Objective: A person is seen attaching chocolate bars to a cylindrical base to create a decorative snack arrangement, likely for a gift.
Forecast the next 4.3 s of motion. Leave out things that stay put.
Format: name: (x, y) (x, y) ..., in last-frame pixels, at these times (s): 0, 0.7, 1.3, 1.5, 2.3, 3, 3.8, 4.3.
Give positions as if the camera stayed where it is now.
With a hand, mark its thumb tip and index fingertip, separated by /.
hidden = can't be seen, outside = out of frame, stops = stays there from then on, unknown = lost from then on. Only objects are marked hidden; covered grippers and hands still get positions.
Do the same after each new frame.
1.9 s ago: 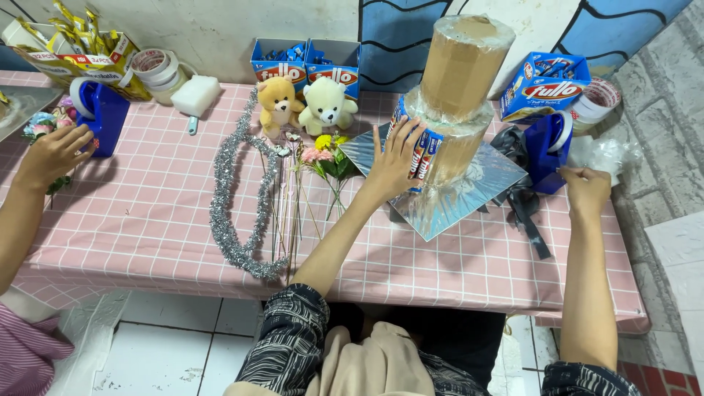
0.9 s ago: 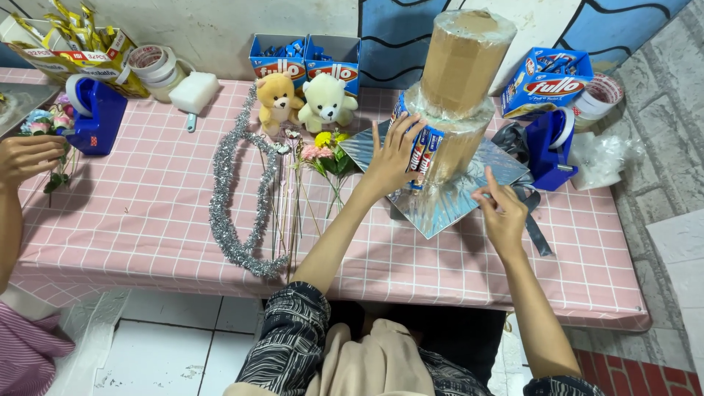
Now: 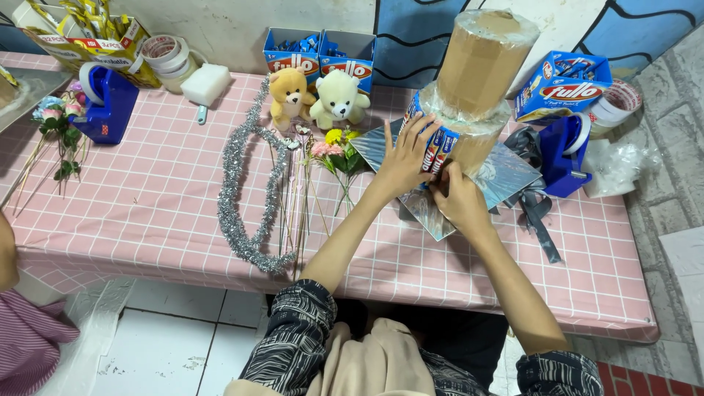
left hand: (430, 179)/(438, 123) (432, 181)/(440, 124) (435, 182)/(440, 123) (433, 180)/(440, 123) (436, 178)/(435, 117) (428, 137)/(427, 97) (339, 38)/(341, 40) (353, 5)/(355, 5)
right hand: (431, 191)/(445, 178) (439, 187)/(464, 180) (436, 179)/(462, 172) (446, 183)/(464, 176) (447, 228)/(443, 199) (470, 243)/(461, 205) (481, 229)/(469, 204) (480, 230)/(471, 206)

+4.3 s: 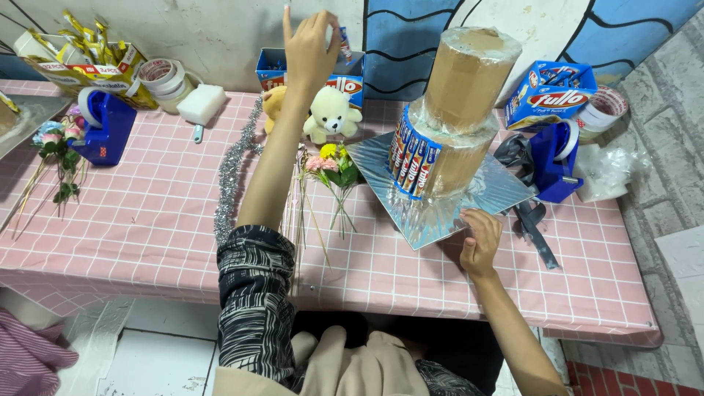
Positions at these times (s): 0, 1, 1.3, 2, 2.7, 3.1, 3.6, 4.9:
blue Fullo chocolate bar: (343, 44) (445, 178) (431, 176) stops
left hand: (335, 28)/(337, 28) (430, 154)/(434, 133) (424, 160)/(427, 135) (434, 178)/(426, 134) stops
right hand: (470, 239)/(460, 215) (435, 185)/(457, 172) (421, 183)/(439, 169) (424, 183)/(436, 177) (496, 173)/(502, 170) (569, 172)/(571, 175) (568, 172)/(570, 175) (465, 167)/(468, 165)

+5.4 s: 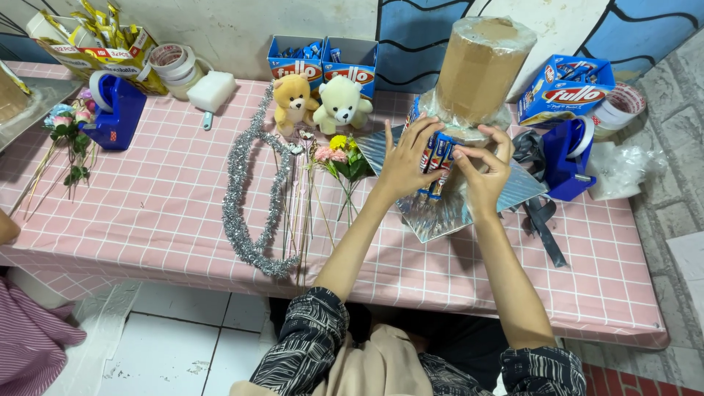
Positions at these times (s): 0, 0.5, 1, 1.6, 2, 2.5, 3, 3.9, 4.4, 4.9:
left hand: (451, 173)/(443, 124) (451, 172)/(442, 124) (452, 172)/(443, 124) (451, 175)/(442, 124) (449, 175)/(442, 125) (454, 181)/(443, 125) (445, 184)/(441, 124) stops
right hand: (454, 149)/(459, 145) (452, 141)/(459, 138) (454, 137)/(462, 133) (452, 139)/(458, 140) (452, 139)/(458, 129) (448, 190)/(451, 160) (580, 177)/(577, 169) (581, 176)/(583, 181) (586, 188)/(584, 190) (547, 187)/(544, 185)

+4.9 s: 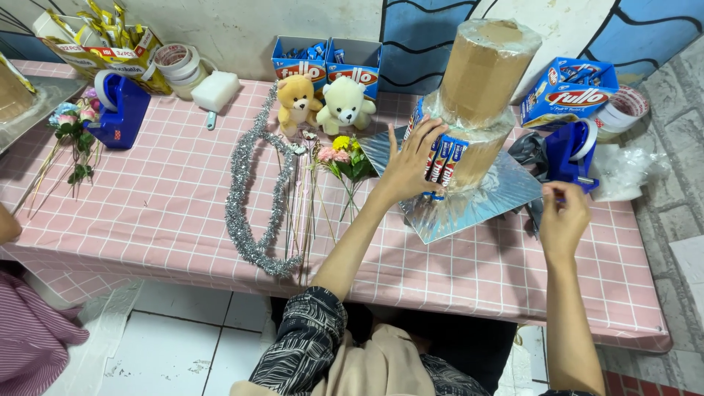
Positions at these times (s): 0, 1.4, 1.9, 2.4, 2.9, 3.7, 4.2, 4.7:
left hand: (446, 190)/(443, 126) (450, 186)/(445, 127) (447, 185)/(445, 127) (441, 193)/(446, 127) (442, 192)/(445, 124) (428, 172)/(443, 118) (389, 70)/(381, 53) (339, 46)/(337, 49)
right hand: (550, 189)/(547, 187) (448, 196)/(462, 187) (448, 186)/(470, 181) (449, 197)/(459, 194) (472, 225)/(472, 196) (449, 228)/(463, 203) (457, 223)/(464, 202) (456, 221)/(463, 200)

